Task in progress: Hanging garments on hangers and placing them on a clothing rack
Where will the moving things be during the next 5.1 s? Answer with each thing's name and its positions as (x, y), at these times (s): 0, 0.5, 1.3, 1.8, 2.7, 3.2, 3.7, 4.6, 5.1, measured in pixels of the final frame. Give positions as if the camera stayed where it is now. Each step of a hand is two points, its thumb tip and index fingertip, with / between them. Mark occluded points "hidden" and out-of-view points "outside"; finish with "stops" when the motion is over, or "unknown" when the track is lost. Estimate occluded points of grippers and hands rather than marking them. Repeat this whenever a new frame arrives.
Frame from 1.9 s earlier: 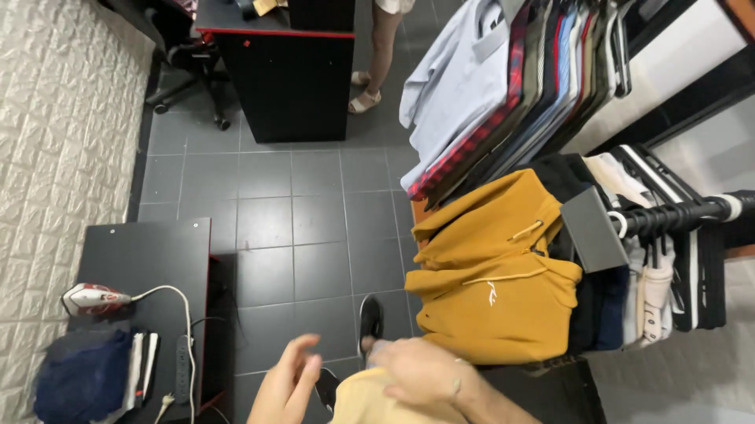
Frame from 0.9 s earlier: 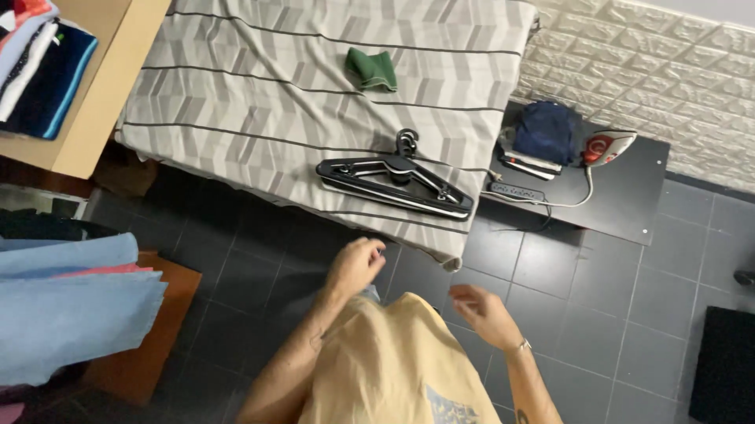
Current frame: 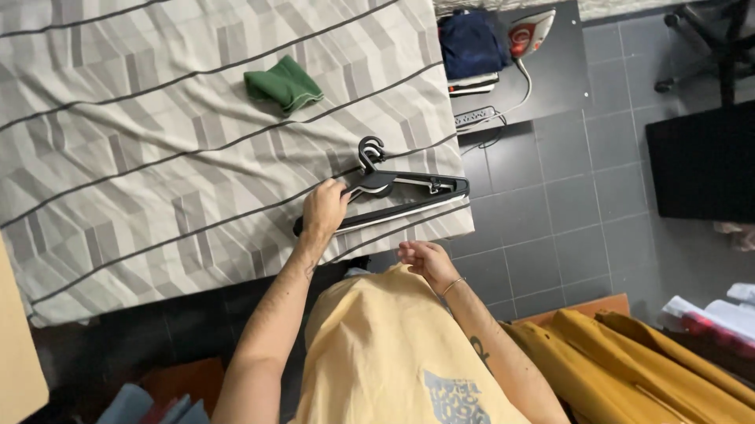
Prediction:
bunch of black hangers: (380, 194) (410, 196) (583, 326) outside outside outside outside outside outside
left hand: (350, 196)/(346, 192) (375, 200)/(371, 199) (568, 375)/(583, 347) outside (725, 347)/(715, 347) (730, 286)/(707, 279) outside/(750, 295) outside outside/(745, 296)
right hand: (408, 241)/(401, 245) (411, 243)/(406, 239) (568, 342)/(576, 328) outside outside outside outside outside outside

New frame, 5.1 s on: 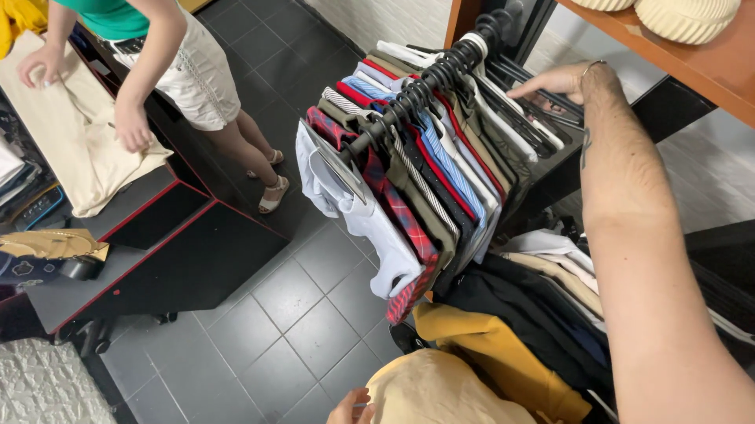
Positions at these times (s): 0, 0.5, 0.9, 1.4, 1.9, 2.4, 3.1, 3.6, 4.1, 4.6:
single black hanger: hidden hidden hidden hidden hidden hidden (546, 159) (557, 167) (589, 168) (656, 168)
left hand: (373, 400)/(368, 391) (374, 405)/(369, 394) (377, 408)/(372, 398) (379, 410)/(373, 397) (380, 409)/(373, 398) (377, 413)/(370, 401) outside/(368, 415) outside outside outside
right hand: (504, 100)/(544, 102) (490, 96)/(500, 89) (500, 56)/(509, 61) (507, 6)/(504, 24) (503, 14)/(509, 23) (533, 7)/(535, 26) (578, 143)/(583, 145) (585, 152)/(591, 163) (640, 179)/(642, 172) (744, 182)/(728, 176)

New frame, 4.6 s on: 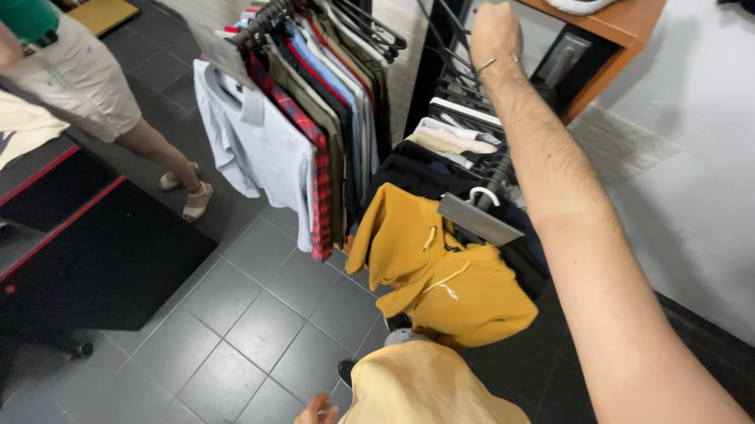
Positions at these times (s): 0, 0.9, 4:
left hand: (338, 403)/(330, 395) (403, 383)/(389, 373) outside
right hand: (499, 29)/(492, 31) (462, 8)/(467, 11) (534, 352)/(544, 354)

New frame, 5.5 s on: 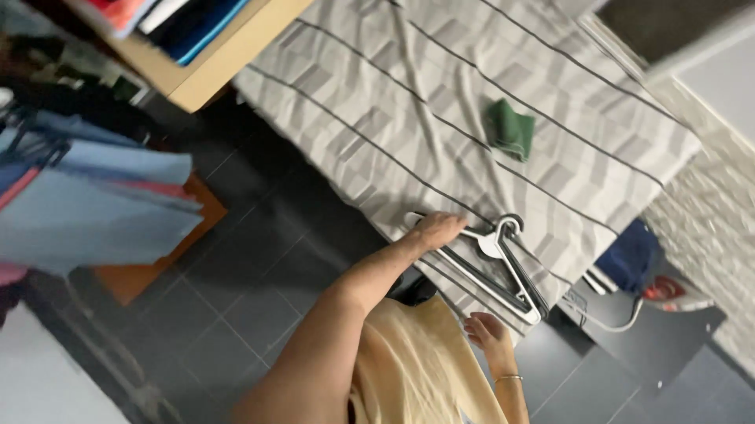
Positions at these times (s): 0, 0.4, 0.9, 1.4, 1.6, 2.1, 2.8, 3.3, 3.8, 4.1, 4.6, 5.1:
bunch of white and black hangers: (484, 259) (487, 259) (461, 237) (420, 266) (424, 277) (459, 291) (388, 250) (274, 279) (143, 347) (72, 345) outside outside
left hand: (453, 227)/(459, 221) (440, 229)/(450, 229) (398, 259)/(397, 246) (370, 304)/(376, 295) (387, 297)/(387, 292) (449, 309)/(442, 308) (390, 270)/(391, 281) (262, 295)/(280, 298) (113, 370)/(146, 356) (40, 359)/(67, 343) outside outside
right hand: (470, 319)/(467, 317) (477, 314)/(473, 309) (467, 310)/(461, 273) (435, 286)/(423, 276) (438, 296)/(426, 291) (493, 270)/(484, 271) (403, 353)/(387, 313) (295, 346)/(290, 321) (185, 381)/(188, 368) (117, 363)/(111, 352) outside outside

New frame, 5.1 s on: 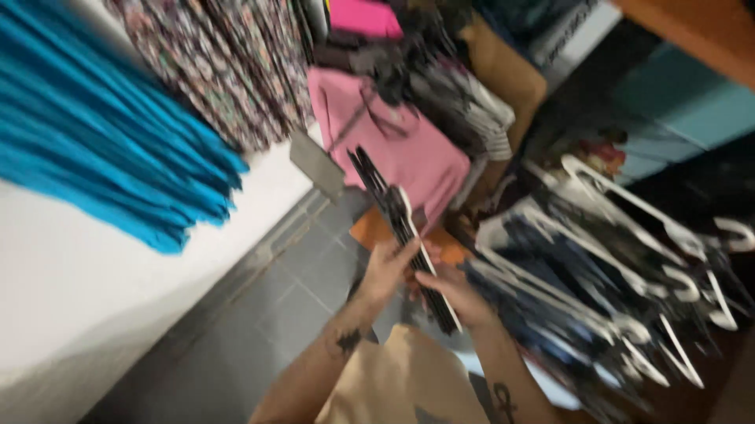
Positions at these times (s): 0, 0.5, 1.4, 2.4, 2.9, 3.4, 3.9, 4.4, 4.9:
bunch of white and black hangers: (406, 236) (373, 193) (353, 183) (340, 176) (340, 176) hidden hidden hidden hidden
left hand: (429, 235)/(431, 251) (385, 174)/(392, 196) (370, 183)/(373, 205) (318, 264)/(313, 264) (285, 284)/(277, 278) (351, 283)/(351, 282) (348, 403)/(349, 400) outside outside
right hand: (411, 263)/(413, 263) (383, 220)/(383, 218) (363, 197)/(366, 204) (452, 235)/(447, 222) (495, 402)/(477, 392) outside outside outside outside

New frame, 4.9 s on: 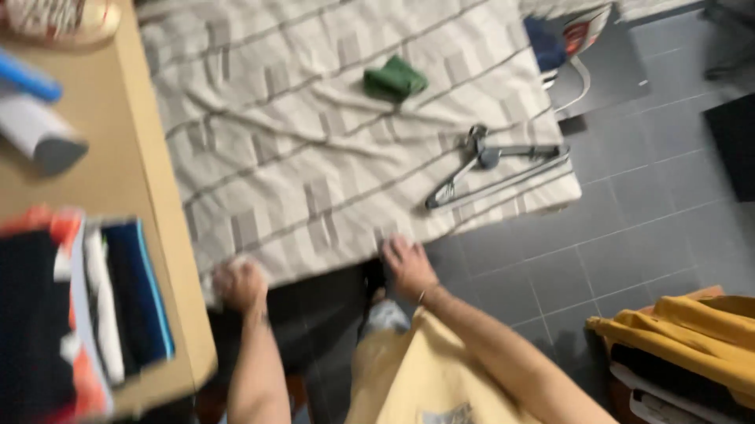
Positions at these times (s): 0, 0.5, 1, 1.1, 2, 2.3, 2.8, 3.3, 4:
bunch of black and grey hangers: (493, 167) (493, 167) (493, 167) (493, 167) (493, 167) (493, 167) (465, 181) (490, 164) (561, 122)
left hand: (254, 262)/(251, 264) (219, 269)/(191, 270) (213, 256)/(189, 258) (214, 253)/(188, 254) (235, 216)/(207, 209) (400, 206)/(400, 196) (427, 198)/(422, 192) (452, 178)/(446, 172) (532, 211)/(521, 199)
right hand: (395, 280)/(384, 245) (375, 283)/(365, 270) (409, 263)/(400, 247) (417, 262)/(409, 246) (472, 255)/(472, 245) (477, 222)/(477, 224) (462, 197)/(458, 201) (471, 183)/(464, 189) (541, 138)/(545, 156)

